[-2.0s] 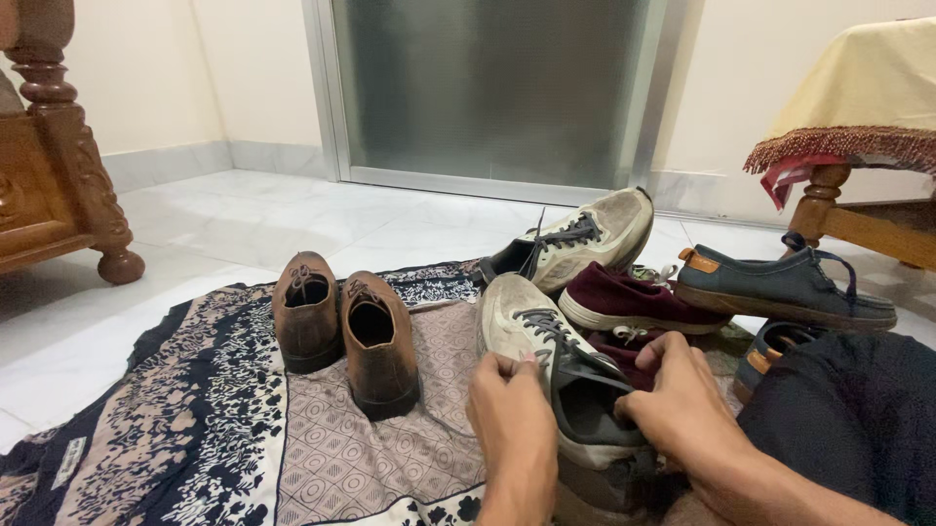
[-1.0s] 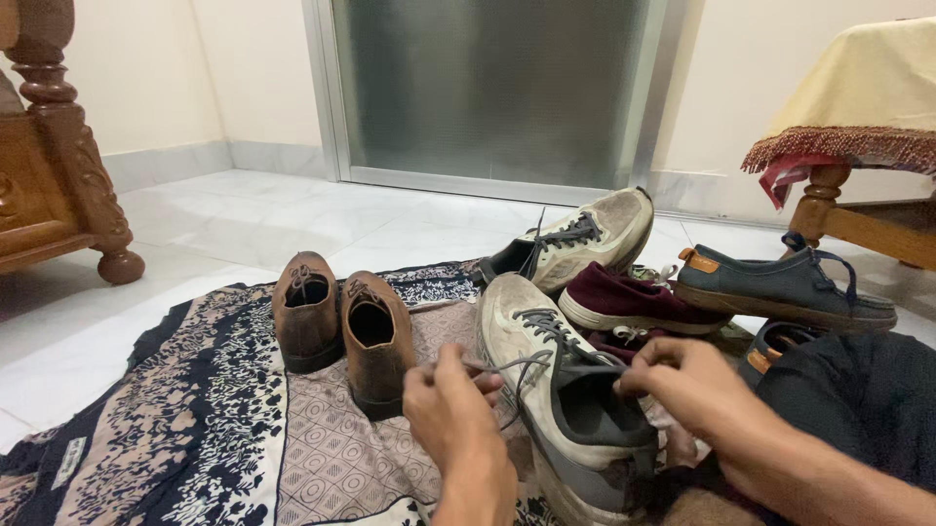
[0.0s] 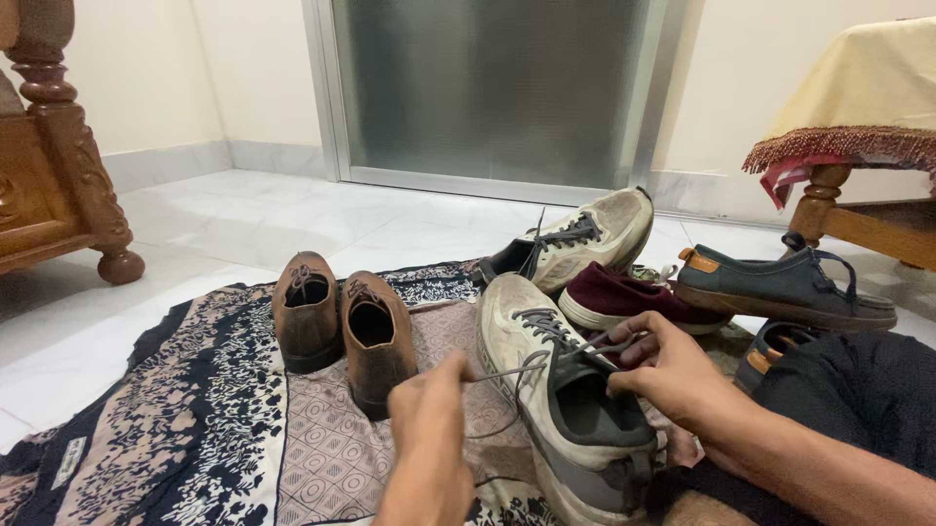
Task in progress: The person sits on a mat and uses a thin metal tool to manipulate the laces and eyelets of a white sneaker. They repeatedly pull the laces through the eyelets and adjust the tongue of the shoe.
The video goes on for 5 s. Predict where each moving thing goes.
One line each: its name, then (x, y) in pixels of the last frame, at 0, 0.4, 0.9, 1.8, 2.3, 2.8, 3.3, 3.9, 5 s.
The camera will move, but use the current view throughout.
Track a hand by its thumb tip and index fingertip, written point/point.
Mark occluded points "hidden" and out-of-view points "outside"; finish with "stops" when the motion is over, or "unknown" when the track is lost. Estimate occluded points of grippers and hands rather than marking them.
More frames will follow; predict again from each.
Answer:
gray shoelace: (540, 355) (534, 361) (533, 361) (532, 363) (527, 374) (515, 407) (526, 385) (506, 336) (548, 350)
left hand: (465, 367)/(472, 388) (406, 375)/(408, 412) (365, 399)/(367, 423) (388, 391)/(387, 408) (403, 382)/(353, 432) (409, 404)/(398, 430) (485, 422)/(475, 421) (369, 306)/(431, 299) (523, 339)/(525, 377)
right hand: (610, 382)/(619, 340) (612, 373)/(617, 353) (621, 374)/(618, 356) (622, 375)/(617, 359) (536, 347)/(543, 331) (534, 399)/(531, 379) (508, 341)/(507, 339) (399, 254)/(396, 267) (601, 377)/(620, 354)

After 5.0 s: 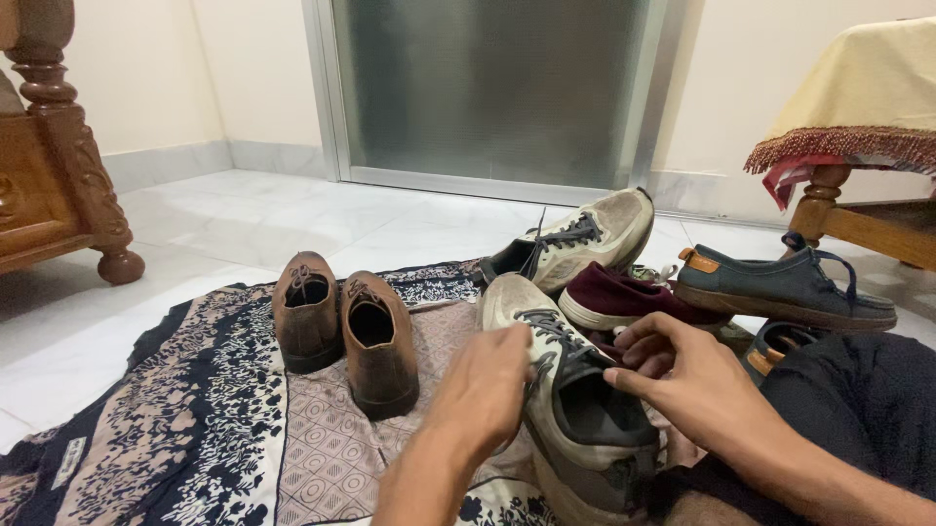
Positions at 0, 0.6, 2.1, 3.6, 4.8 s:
gray shoelace: (548, 348) (541, 333) (546, 335) (547, 337) (631, 339)
left hand: (524, 336)/(526, 374) (613, 362)/(594, 365) (619, 354)/(597, 368) (606, 370)/(594, 373) (601, 358)/(588, 327)
right hand: (601, 374)/(621, 351) (626, 363)/(625, 345) (627, 353)/(612, 349) (612, 343)/(620, 363) (623, 343)/(627, 362)

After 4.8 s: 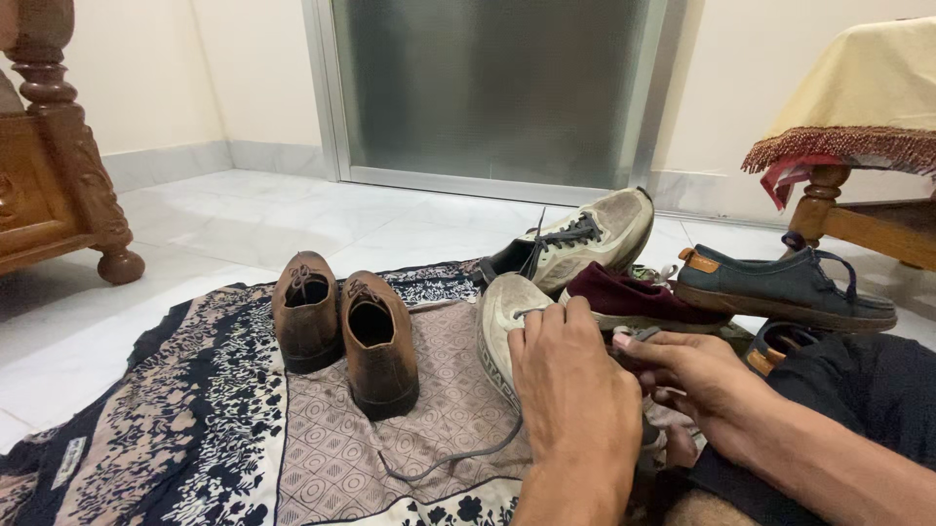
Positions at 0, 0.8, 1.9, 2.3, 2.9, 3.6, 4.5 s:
gray shoelace: (632, 336) (631, 337) (607, 348) (606, 346) (573, 344) (553, 307) (560, 302)
left hand: (600, 354)/(588, 324) (584, 350)/(578, 313) (561, 379)/(540, 358) (561, 384)/(537, 360) (530, 391)/(504, 381) (536, 175)/(528, 180) (528, 260)/(524, 285)
right hand: (624, 341)/(628, 359) (618, 343)/(626, 360) (702, 307)/(703, 312) (703, 311)/(702, 316) (698, 268)/(675, 278) (540, 240)/(527, 270) (566, 242)/(550, 269)

